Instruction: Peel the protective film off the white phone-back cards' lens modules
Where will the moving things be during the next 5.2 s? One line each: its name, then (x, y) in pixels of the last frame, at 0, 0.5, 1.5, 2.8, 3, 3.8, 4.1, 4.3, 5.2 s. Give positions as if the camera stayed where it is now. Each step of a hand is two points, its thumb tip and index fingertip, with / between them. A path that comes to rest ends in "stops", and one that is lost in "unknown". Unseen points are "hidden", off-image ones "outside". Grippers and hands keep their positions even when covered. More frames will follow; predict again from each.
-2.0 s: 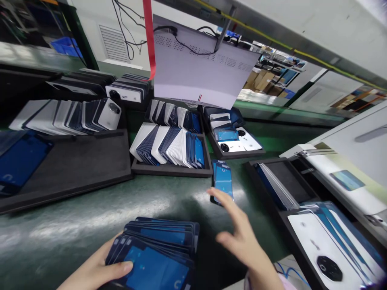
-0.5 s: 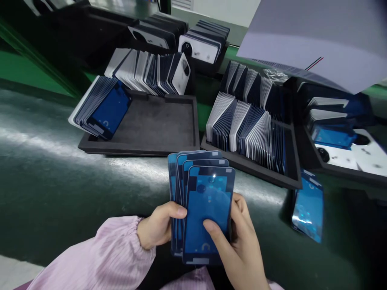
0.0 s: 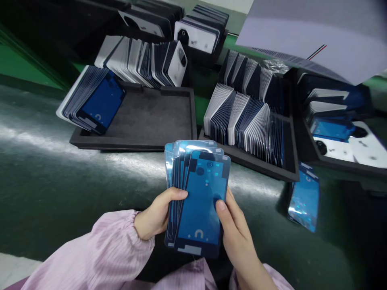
stack of phone-back cards, white with blue film backs: (197, 199) (194, 188) (190, 186) (185, 183) (187, 183) (190, 188) (186, 185) stops
right hand: (216, 197)/(202, 186) (236, 191)/(239, 201) (274, 187)/(270, 183) (265, 186)/(265, 177) (265, 194)/(260, 198) (222, 198)/(221, 183) (278, 188)/(275, 186) (241, 194)/(236, 188) (252, 186)/(250, 182)

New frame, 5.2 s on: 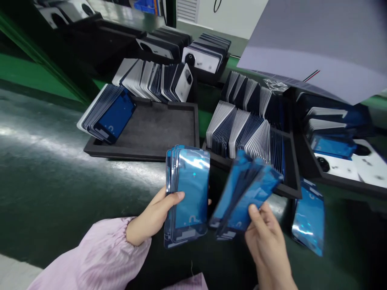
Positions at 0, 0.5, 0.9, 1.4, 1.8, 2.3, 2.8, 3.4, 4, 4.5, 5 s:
stack of phone-back cards, white with blue film backs: (187, 195) (197, 200) (190, 196) (198, 201) (190, 198) (189, 201) (196, 201) (189, 196) (187, 196) (208, 202) (211, 206)
left hand: (186, 189)/(191, 186) (190, 200)/(191, 191) (194, 201)/(199, 190) (190, 200)/(196, 193) (191, 198)/(189, 185) (185, 195)/(190, 189) (187, 195)/(192, 190) (193, 195)/(191, 183) (194, 191)/(199, 185) (188, 190)/(193, 191) (186, 190)/(196, 195)
right hand: (252, 201)/(250, 197) (226, 209)/(226, 199) (287, 212)/(287, 199) (238, 210)/(244, 203) (281, 212)/(276, 192) (258, 205)/(256, 201) (235, 208)/(239, 198) (266, 215)/(258, 210) (271, 204)/(274, 192) (239, 208)/(241, 190) (236, 213)/(241, 191)

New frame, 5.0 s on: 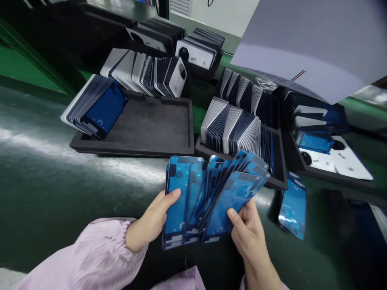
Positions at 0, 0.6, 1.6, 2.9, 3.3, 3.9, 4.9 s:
stack of phone-back cards, white with blue film backs: (206, 200) (212, 203) (196, 206) (222, 230) (172, 189) (149, 172) (146, 174)
left hand: (181, 185)/(191, 190) (182, 181)/(197, 191) (202, 246)/(212, 215) (203, 248)/(213, 188) (146, 206)/(161, 173) (135, 192)/(140, 159) (138, 186)/(137, 164)
right hand: (229, 205)/(234, 185) (239, 203)/(245, 179) (204, 219)/(201, 172) (192, 245)/(217, 186) (184, 227)/(212, 167) (196, 195)/(209, 169) (200, 196)/(205, 173)

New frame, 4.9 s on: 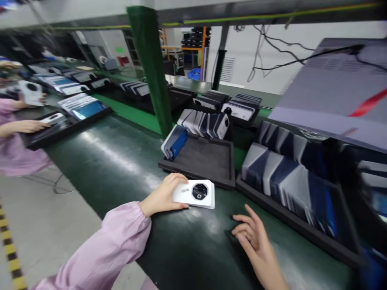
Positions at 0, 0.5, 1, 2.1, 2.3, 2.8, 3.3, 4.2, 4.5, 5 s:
stack of phone-back cards, white with blue film backs: (195, 193) (193, 198) (185, 192) stops
white phone-back card with black lens module: hidden (188, 184) (252, 238) (246, 263) (244, 260) (248, 257) (248, 249) (250, 274) stops
left hand: (190, 200)/(191, 184) (184, 193)/(187, 182) (233, 248)/(261, 245) (251, 239)/(244, 252) (250, 236)/(237, 252) (248, 242)/(237, 263) (245, 243)/(228, 253) (251, 272)/(236, 278) (250, 269)/(233, 271) (249, 272)/(233, 271)

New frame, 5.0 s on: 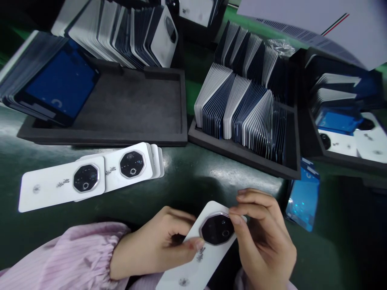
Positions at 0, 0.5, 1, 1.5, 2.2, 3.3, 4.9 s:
white phone-back card with black lens module: (201, 251) (200, 252) (197, 250) (194, 250) (196, 256) (194, 247) hidden
left hand: (203, 240)/(181, 255) (202, 240)/(180, 254) (200, 242)/(180, 251) (196, 241)/(179, 251) (196, 247)/(178, 257) (197, 237)/(184, 261) unknown
right hand: (232, 210)/(228, 214) (237, 213)/(233, 218) (231, 212)/(226, 211) (226, 211)/(228, 220) (230, 218)/(232, 227) (226, 213)/(223, 221) unknown

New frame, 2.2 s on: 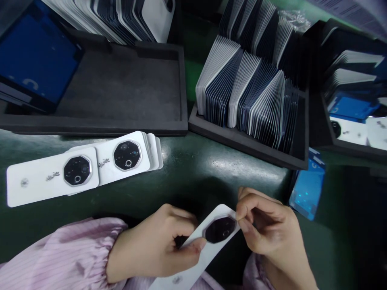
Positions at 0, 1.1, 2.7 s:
white phone-back card with black lens module: (198, 250) (197, 240) hidden
left hand: (198, 239)/(180, 251) (199, 229)/(187, 254) unknown
right hand: (235, 211)/(237, 221) (230, 206)/(228, 215) unknown

